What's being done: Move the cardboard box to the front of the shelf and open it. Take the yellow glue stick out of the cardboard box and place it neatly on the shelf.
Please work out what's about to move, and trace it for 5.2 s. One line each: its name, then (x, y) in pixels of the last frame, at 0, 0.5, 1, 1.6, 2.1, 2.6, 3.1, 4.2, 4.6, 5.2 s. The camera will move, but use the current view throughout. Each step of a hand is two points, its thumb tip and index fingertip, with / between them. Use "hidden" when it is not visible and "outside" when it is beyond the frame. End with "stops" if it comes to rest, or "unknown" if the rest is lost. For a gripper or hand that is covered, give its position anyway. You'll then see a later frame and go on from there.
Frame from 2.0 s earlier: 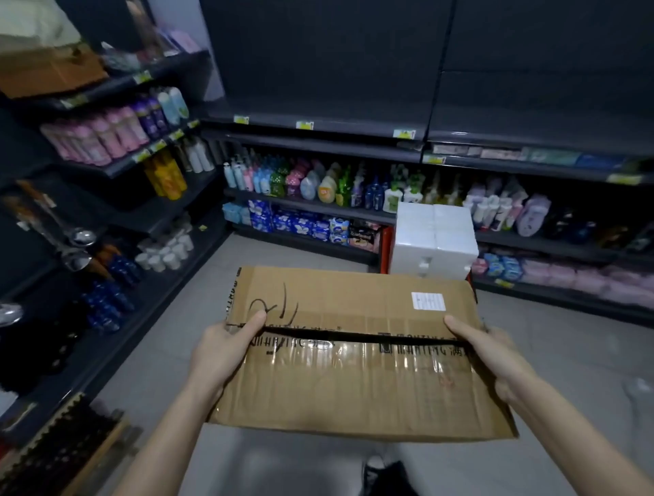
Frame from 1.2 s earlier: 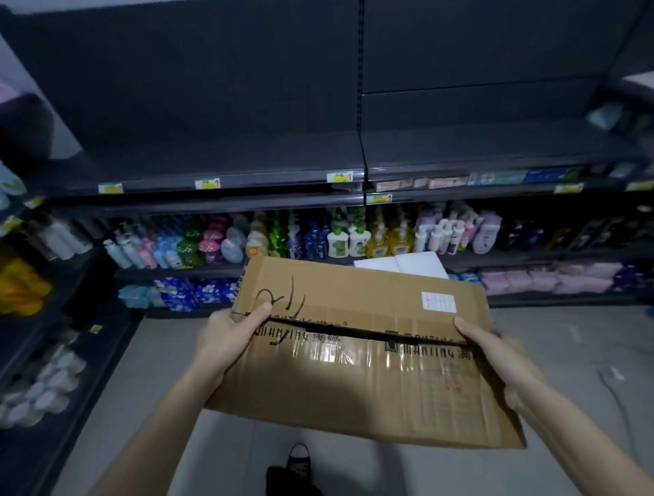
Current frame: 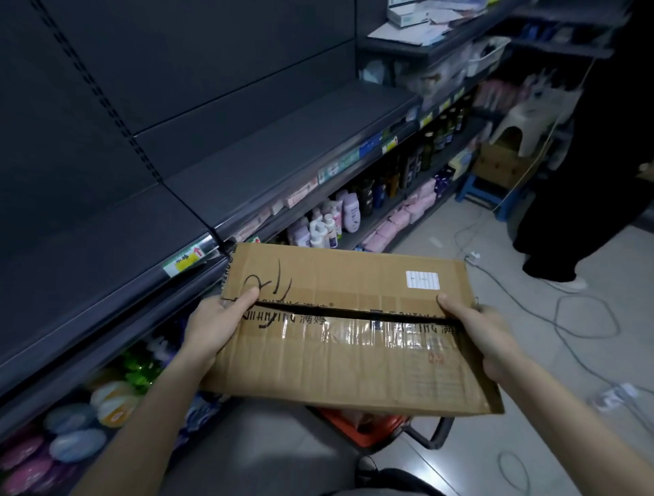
brown cardboard box: (350, 325) (354, 301) (341, 298) (343, 299) (329, 298) (310, 333) (317, 329) (331, 314) (340, 304) (338, 316)
left hand: (256, 286)/(255, 303) (283, 245)/(282, 256) (293, 237)/(292, 246) (292, 239)/(288, 241) (270, 240)/(275, 235) (238, 315)/(250, 290) (264, 334)/(268, 297) (302, 269)/(309, 240) (321, 269)/(323, 229) (301, 263)/(319, 242)
right hand: (434, 295)/(444, 309) (428, 292)/(436, 312) (411, 298)/(416, 321) (413, 302)/(424, 328) (410, 317)/(421, 316) (349, 405)/(371, 374) (329, 407)/(363, 374) (394, 334)/(408, 305) (423, 286)/(446, 250) (430, 285)/(433, 281)

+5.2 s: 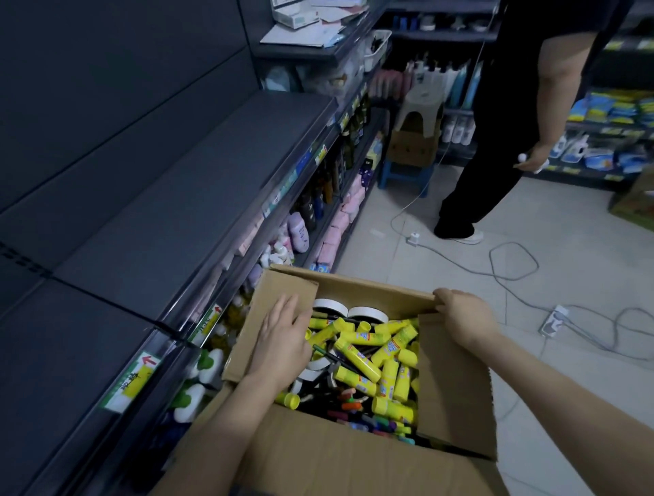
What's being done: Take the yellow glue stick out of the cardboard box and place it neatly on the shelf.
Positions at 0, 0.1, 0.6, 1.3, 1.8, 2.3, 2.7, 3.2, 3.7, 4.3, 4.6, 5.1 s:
brown cardboard box: (360, 373) (358, 372) (363, 368) (359, 367) (354, 362) (354, 365) (360, 360) stops
bunch of yellow glue sticks: hidden hidden hidden hidden hidden hidden hidden hidden (355, 372) (349, 362) (367, 360) (407, 389)
bunch of yellow glue sticks: hidden hidden hidden hidden hidden hidden hidden hidden (424, 357) (425, 352) (437, 355) (454, 350)
left hand: (301, 332)/(311, 299) (299, 328)/(313, 300) (251, 349)/(258, 327) (265, 357)/(250, 328) (254, 360)/(247, 347) (254, 361)/(254, 360) (279, 366)/(276, 351) (350, 379)/(354, 351) (344, 380)/(347, 355) (338, 374)/(336, 349) (353, 377)/(357, 359) (391, 399)/(396, 374)
right hand: (442, 304)/(439, 297) (442, 306)/(437, 294) (399, 379)/(404, 379) (471, 378)/(496, 367) (472, 393)/(492, 357) (462, 387)/(491, 354) (449, 387)/(450, 374) (428, 387)/(440, 350) (426, 393)/(424, 341) (414, 381)/(433, 335) (429, 356)/(432, 342) (445, 349)/(448, 329)

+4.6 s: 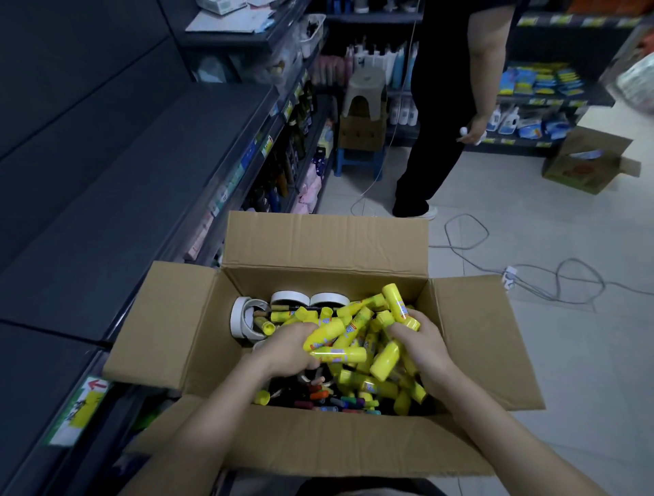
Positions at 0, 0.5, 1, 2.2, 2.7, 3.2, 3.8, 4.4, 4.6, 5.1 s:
bunch of yellow glue sticks: (329, 344) (373, 364) (353, 353) outside outside outside outside outside outside outside
bunch of yellow glue sticks: (394, 327) (409, 320) (406, 304) (58, 346) outside outside outside outside outside outside
left hand: (317, 362)/(319, 345) (358, 377)/(361, 353) (343, 379)/(336, 357) outside outside outside outside outside outside outside
right hand: (387, 330)/(389, 316) (399, 321)/(401, 301) (395, 303)/(399, 287) (44, 350)/(54, 327) outside outside (9, 389)/(1, 347) outside outside outside

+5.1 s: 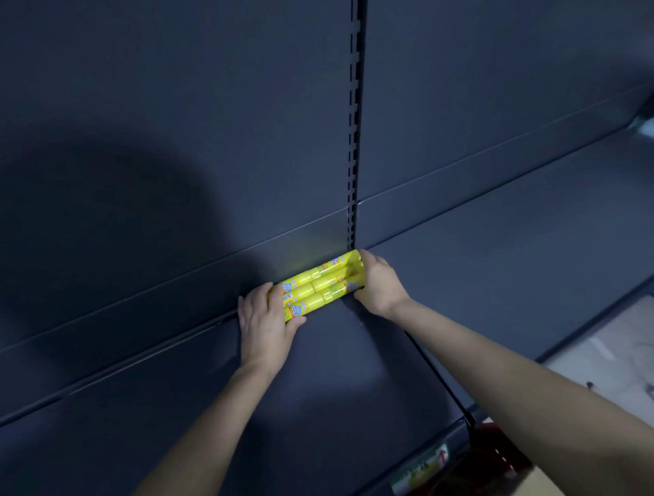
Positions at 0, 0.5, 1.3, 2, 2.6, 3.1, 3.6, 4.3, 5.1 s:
left hand: (300, 328)/(279, 295) (358, 365)/(358, 334) outside outside outside outside outside outside outside
right hand: (363, 289)/(354, 264) (422, 361)/(418, 343) outside outside outside outside outside outside outside

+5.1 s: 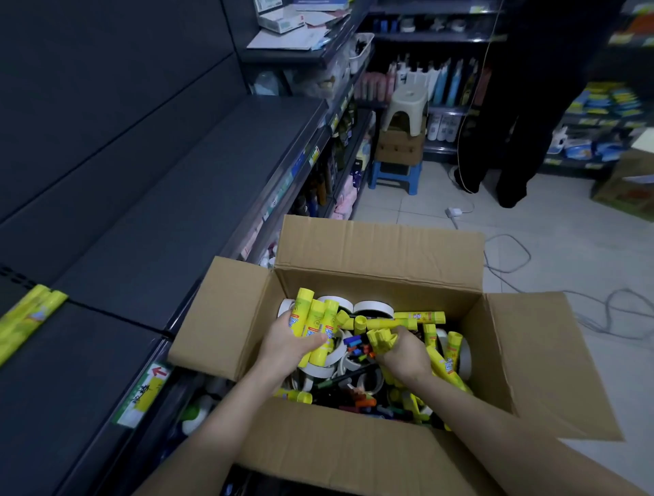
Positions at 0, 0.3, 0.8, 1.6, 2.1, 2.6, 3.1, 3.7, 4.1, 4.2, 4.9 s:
bunch of yellow glue sticks: (313, 325) (305, 325) (182, 292) outside outside outside outside outside outside outside outside
bunch of yellow glue sticks: (385, 350) (372, 344) (271, 295) (4, 345) (42, 345) (39, 349) (33, 328) (32, 322) (41, 323) (42, 323) outside
left hand: (326, 337)/(319, 324) (318, 336)/(308, 324) (216, 298)/(202, 289) outside (4, 436)/outside outside (24, 388)/outside (23, 387)/outside (30, 381)/outside (29, 381)/outside (62, 342)/(65, 325)
right hand: (378, 354)/(393, 332) (360, 347)/(368, 337) (264, 299)/(270, 294) (48, 343)/(40, 336) (96, 341)/(66, 341) (75, 371)/(40, 317) (74, 337)/(58, 310) (43, 323)/(39, 291) (32, 308)/(35, 284) (35, 308)/(35, 285) (134, 284)/(133, 280)

